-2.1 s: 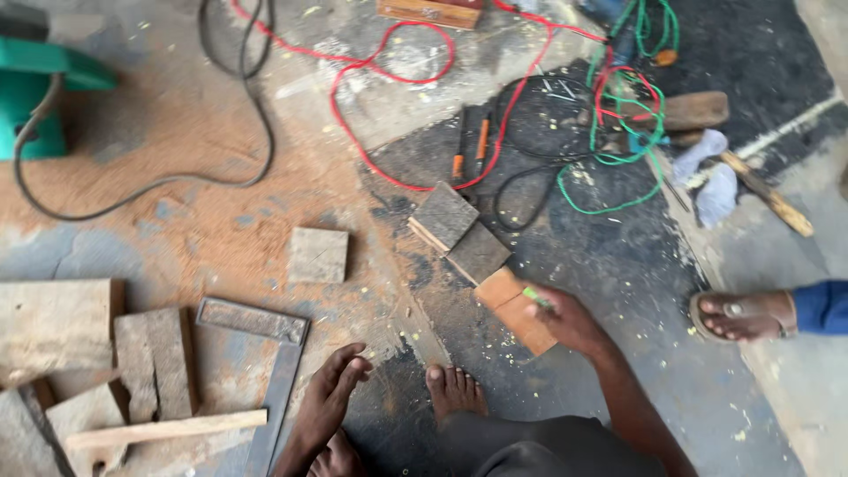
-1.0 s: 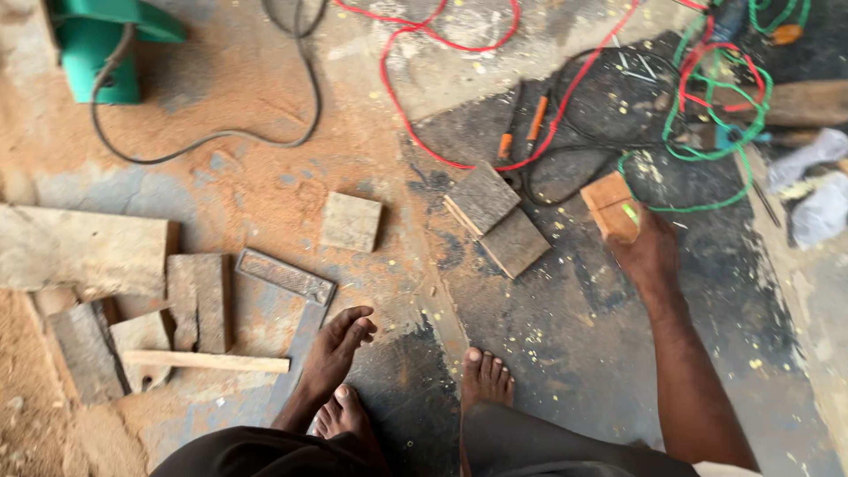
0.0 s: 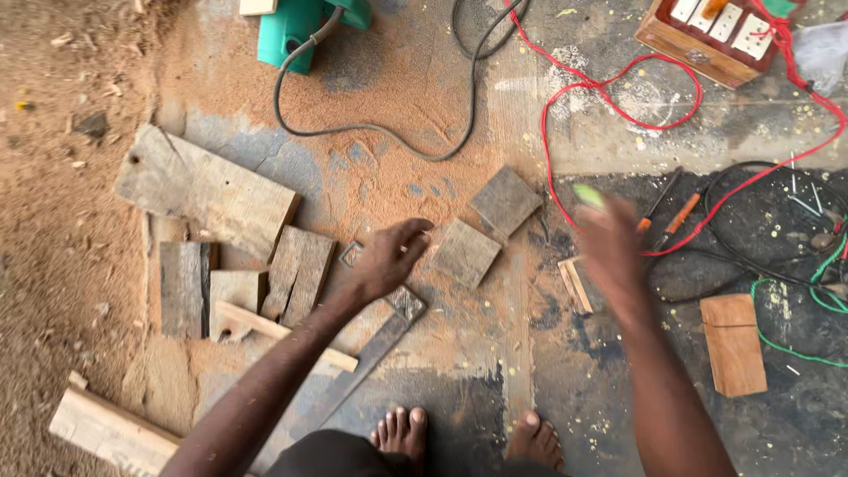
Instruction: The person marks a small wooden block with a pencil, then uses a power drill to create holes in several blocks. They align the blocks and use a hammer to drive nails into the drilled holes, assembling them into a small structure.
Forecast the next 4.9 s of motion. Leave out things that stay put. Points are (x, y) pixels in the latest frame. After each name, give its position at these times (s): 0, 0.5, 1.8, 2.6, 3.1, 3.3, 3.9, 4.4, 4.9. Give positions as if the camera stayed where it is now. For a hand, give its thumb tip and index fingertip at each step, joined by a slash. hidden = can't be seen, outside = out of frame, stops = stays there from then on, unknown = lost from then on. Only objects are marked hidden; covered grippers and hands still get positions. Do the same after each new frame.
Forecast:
green pencil: (590, 197) (630, 329) stops
pale square wooden block: (466, 254) (466, 254) (466, 254) (466, 254) (479, 236) (512, 248) stops
blue power drill: hidden outside outside (719, 180) (602, 234) (586, 252) (571, 255) (566, 255) (562, 254)
left hand: (426, 240)/(428, 227) (461, 208)/(469, 195) (688, 206)/(658, 154) (637, 221)/(637, 220) (487, 272)/(477, 193) (528, 284)/(493, 219) stops
right hand: (591, 215)/(590, 194) (825, 298)/(828, 287) outside (743, 240)/(746, 184) (652, 272)/(654, 195) (648, 298)/(652, 212) (640, 297)/(643, 213) (632, 291)/(640, 210) (624, 288)/(631, 209)

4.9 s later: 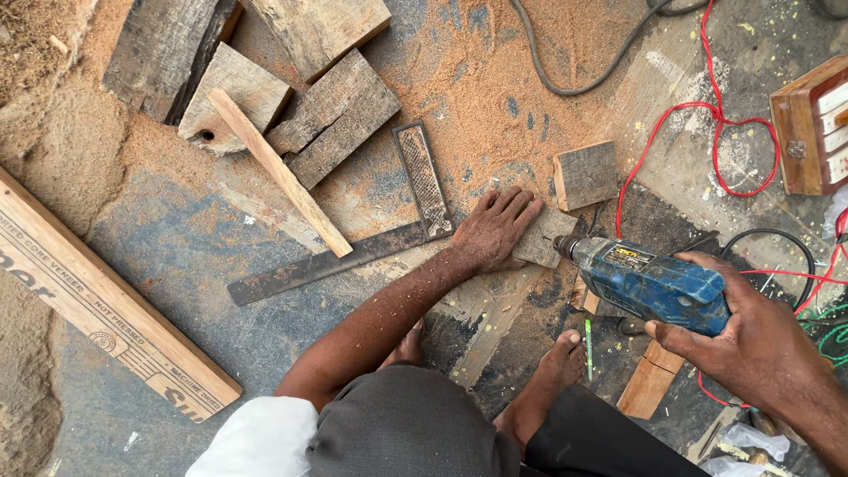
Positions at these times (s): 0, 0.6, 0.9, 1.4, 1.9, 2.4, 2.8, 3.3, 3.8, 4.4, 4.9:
blue power drill: (649, 284) (651, 283) (651, 285) (638, 289) (636, 287) (643, 297) (704, 332) (675, 332) (649, 294) (670, 301) (649, 296)
green cord with orange plug: (829, 331) (829, 331) (829, 331) (829, 331) (829, 331) (829, 331) (829, 331) (829, 331) (739, 333) (843, 320) (806, 266)
left hand: (529, 271)/(539, 200) (530, 271)/(540, 200) (531, 272)/(541, 201) (529, 272)/(541, 201) (532, 274)/(545, 200) (539, 274)/(540, 202) (669, 291)/(648, 273) (696, 283)/(676, 287) (677, 259)/(648, 264) (700, 251)/(678, 249) (669, 244)/(662, 258)
right hand: (650, 330)/(686, 267) (654, 332)/(684, 264) (662, 340)/(694, 273) (639, 343)/(676, 264) (644, 343)/(675, 267) (645, 355)/(669, 265) (697, 392)/(791, 361) (647, 378)/(725, 342) (786, 363)/(777, 368) outside outside

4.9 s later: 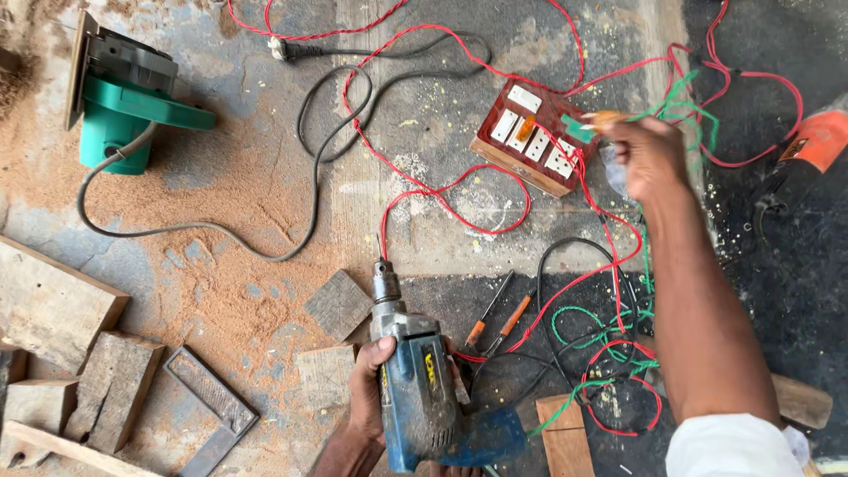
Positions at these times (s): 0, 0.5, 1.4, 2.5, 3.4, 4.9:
pale square wooden block: (327, 376) (327, 376) (327, 376) (368, 340) (369, 339) (366, 347)
blue power drill: (419, 391) (417, 389) (428, 363) (404, 354) stops
green cord with orange plug: (652, 225) (607, 218) (558, 194) stops
left hand: (387, 339)/(438, 333) (383, 338)/(439, 340) (391, 312)/(434, 314) (387, 368)/(350, 308) (388, 365)/(352, 303) (392, 373)/(360, 308)
right hand: (613, 127)/(618, 123) (552, 135)/(552, 123) (533, 257)/(531, 176) (425, 410)/(420, 324) (414, 405)/(420, 315) (416, 414)/(429, 323)

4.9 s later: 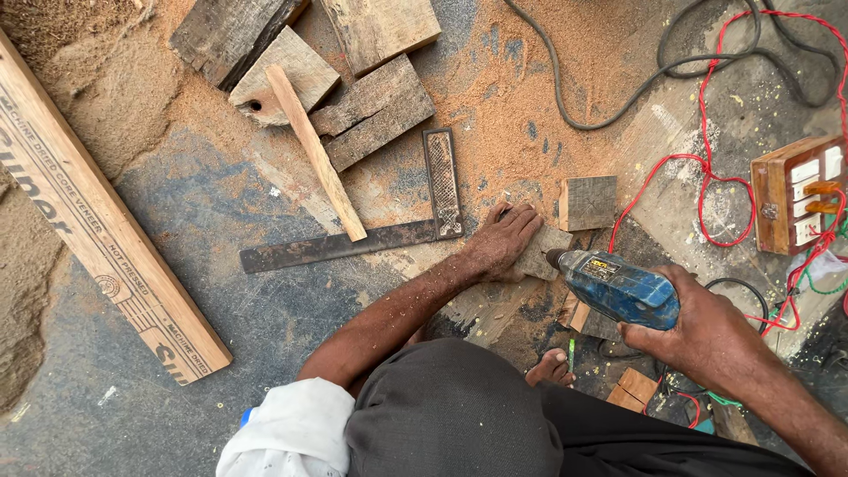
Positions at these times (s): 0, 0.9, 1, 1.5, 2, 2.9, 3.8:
pale square wooden block: (538, 252) (505, 156) (503, 129) stops
grey square wooden block: (588, 203) (588, 203) (588, 203) hidden hidden (551, 241) (552, 238)
blue power drill: (619, 288) (748, 337) (754, 343) (725, 329) (740, 337) (642, 280) (641, 277)
left hand: (517, 281)/(536, 217) (502, 200)/(499, 104) (524, 221)/(535, 142) (570, 251)/(608, 196) (499, 200)/(536, 152) (522, 264)/(541, 203) (524, 263)/(543, 201)
right hand: (629, 338)/(659, 283) (734, 385)/(766, 358) (737, 389)/(768, 355) (709, 386)/(730, 335) (733, 389)/(754, 336) (637, 320)/(668, 281) (640, 323)/(703, 266)

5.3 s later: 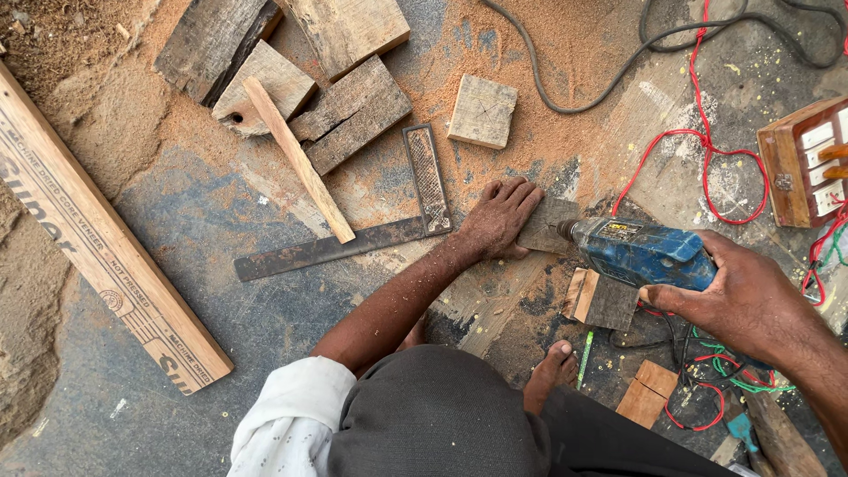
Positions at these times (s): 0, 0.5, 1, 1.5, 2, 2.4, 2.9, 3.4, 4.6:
grey square wooden block: (547, 227) (547, 227) (547, 225) (547, 224) (548, 226) (547, 227) (552, 217) (563, 118) (563, 118)
grey square wooden block: (610, 302) (610, 302) (610, 302) (610, 302) (610, 302) (610, 302) (610, 302) (611, 306) (539, 206)
blue power drill: (641, 254) (637, 253) (637, 242) (632, 258) (630, 258) (618, 254) (761, 273) (822, 317) (632, 229)
left hand: (525, 256)/(540, 190) (528, 255)/(539, 189) (529, 258)/(543, 192) (528, 261)/(543, 193) (526, 261)/(542, 194) (525, 259)/(541, 193) (529, 242)/(540, 178) (580, 346)/(598, 277) (528, 241)/(524, 171)
right hand: (646, 300)/(695, 252) (642, 301)/(701, 240) (641, 288)/(689, 242) (641, 306)/(690, 242) (644, 308)/(688, 247) (628, 302)/(672, 241) (747, 332)/(799, 274) (801, 377)/outside (634, 270)/(684, 234)

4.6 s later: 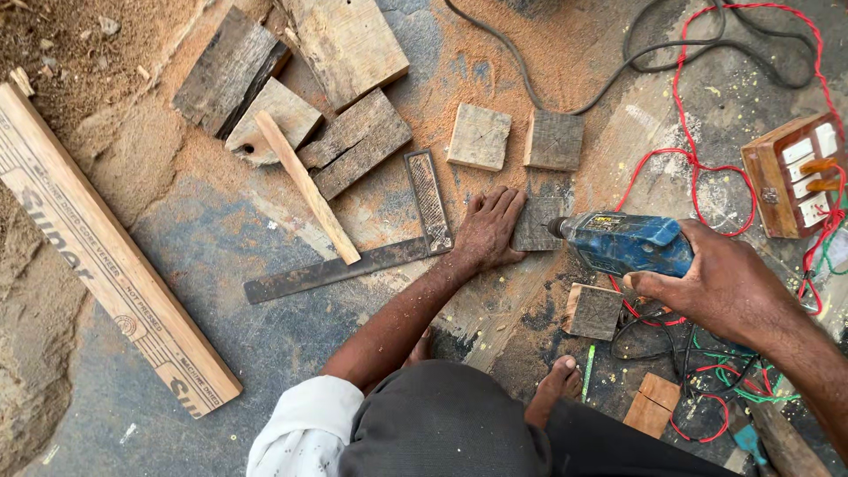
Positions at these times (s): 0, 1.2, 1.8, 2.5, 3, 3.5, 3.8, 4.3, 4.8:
grey square wooden block: (535, 224) (536, 225) (538, 223) (538, 224) (544, 219) (540, 115) stops
grey square wooden block: (592, 313) (592, 313) (592, 313) (592, 313) (592, 313) (592, 313) (587, 315) (547, 181) (538, 224)
blue power drill: (624, 244) (621, 241) (618, 240) (618, 240) (615, 233) (814, 299) (818, 289) (793, 294) (650, 245)
left hand: (526, 257)/(520, 190) (526, 259)/(522, 193) (526, 260)/(526, 195) (525, 257)/(526, 194) (527, 256)/(526, 188) (566, 274)/(563, 245) (566, 347)/(582, 286) (528, 215)/(532, 151) (523, 255)/(519, 188)
right hand: (628, 283)/(674, 248) (633, 283)/(677, 240) (631, 287)/(668, 229) (632, 284)/(666, 235) (623, 276)/(655, 231) (775, 368)/(807, 326) (774, 372)/(807, 333) (754, 359)/(783, 318) (649, 292)/(692, 258)

